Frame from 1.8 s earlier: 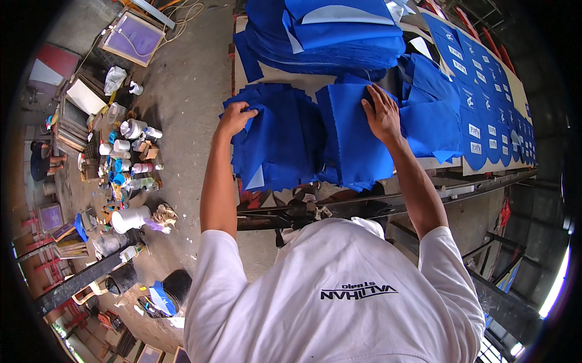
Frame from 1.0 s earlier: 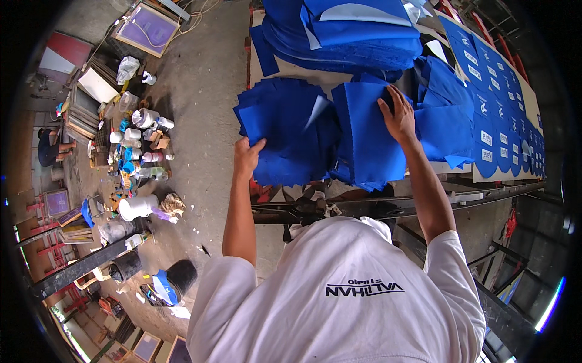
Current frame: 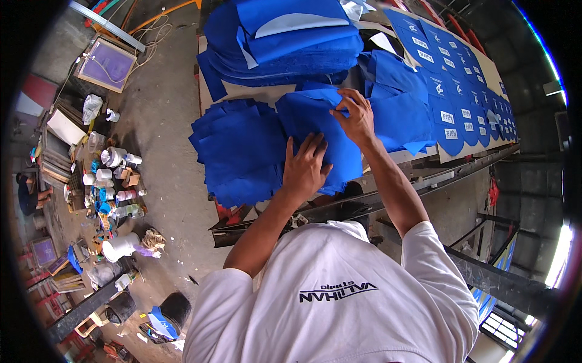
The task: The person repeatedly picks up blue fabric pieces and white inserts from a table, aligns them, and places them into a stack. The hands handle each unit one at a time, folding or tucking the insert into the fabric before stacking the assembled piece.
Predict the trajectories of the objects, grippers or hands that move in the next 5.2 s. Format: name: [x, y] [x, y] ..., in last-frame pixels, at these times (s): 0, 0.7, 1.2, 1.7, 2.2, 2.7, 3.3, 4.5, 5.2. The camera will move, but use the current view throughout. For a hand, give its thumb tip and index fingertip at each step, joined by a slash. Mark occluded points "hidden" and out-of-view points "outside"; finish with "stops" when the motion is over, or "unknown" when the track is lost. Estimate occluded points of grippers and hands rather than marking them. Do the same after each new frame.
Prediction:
blue fabric sheet: [320, 136] [323, 139] [325, 138] [326, 136] [320, 137] [324, 134] [324, 138] [248, 146] [244, 151]
blue fabric sheet: hidden hidden hidden hidden hidden hidden hidden [339, 137] [319, 132]
left hand: [328, 165]/[324, 142] [329, 169]/[325, 146] [315, 155]/[308, 145] [303, 137]/[303, 144] [326, 143]/[311, 136] [319, 144]/[314, 145] [313, 130]/[312, 136] [250, 127]/[242, 136] [290, 163]/[290, 174]
right hand: [333, 112]/[341, 110] [334, 111]/[344, 110] [321, 136]/[324, 115] [318, 94]/[324, 84] [305, 120]/[304, 113] [329, 102]/[333, 87] [313, 102]/[296, 82] [341, 98]/[349, 78] [353, 154]/[351, 152]

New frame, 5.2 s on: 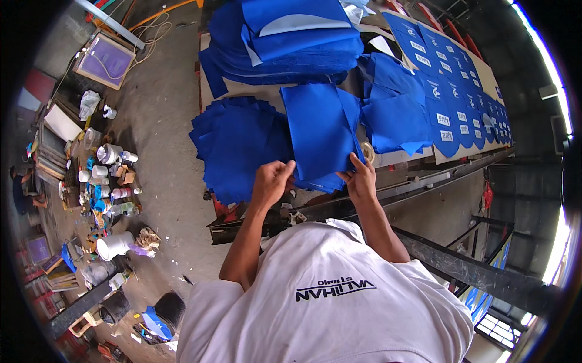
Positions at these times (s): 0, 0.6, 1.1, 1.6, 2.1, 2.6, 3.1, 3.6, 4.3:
blue fabric sheet: [320, 131] [317, 129] [317, 129] [316, 129] [316, 128] [340, 123] [402, 100] [383, 88] [244, 147]
left hand: [291, 160]/[290, 171] [292, 157]/[300, 174] [292, 163]/[301, 173] [295, 166]/[300, 174] [296, 165]/[298, 171] [325, 160]/[315, 149] [329, 159]/[315, 148] [293, 128]/[312, 129] [238, 156]/[231, 160]
right hand: [353, 153]/[350, 151] [309, 181]/[309, 166] [314, 177]/[314, 169] [306, 181]/[309, 168] [308, 175]/[310, 170] [383, 127]/[376, 127] [462, 98]/[454, 89] [376, 115]/[373, 105] [307, 181]/[306, 165]

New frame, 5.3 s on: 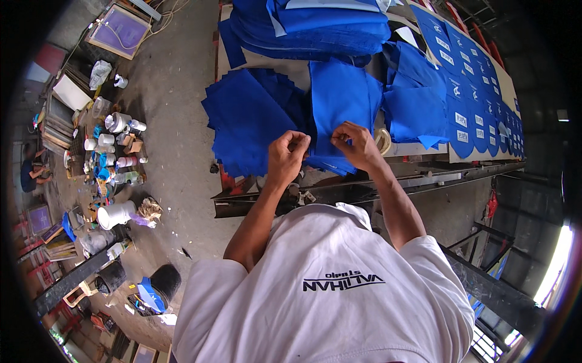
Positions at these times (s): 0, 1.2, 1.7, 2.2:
blue fabric sheet: [341, 109] [344, 103] [344, 104] [438, 85]
left hand: [308, 135]/[308, 140] [358, 99]/[358, 106] [327, 97]/[330, 101] [344, 131]/[336, 119]
right hand: [334, 140]/[336, 136] [352, 132]/[363, 115] [332, 142]/[341, 131] [476, 94]/[472, 87]

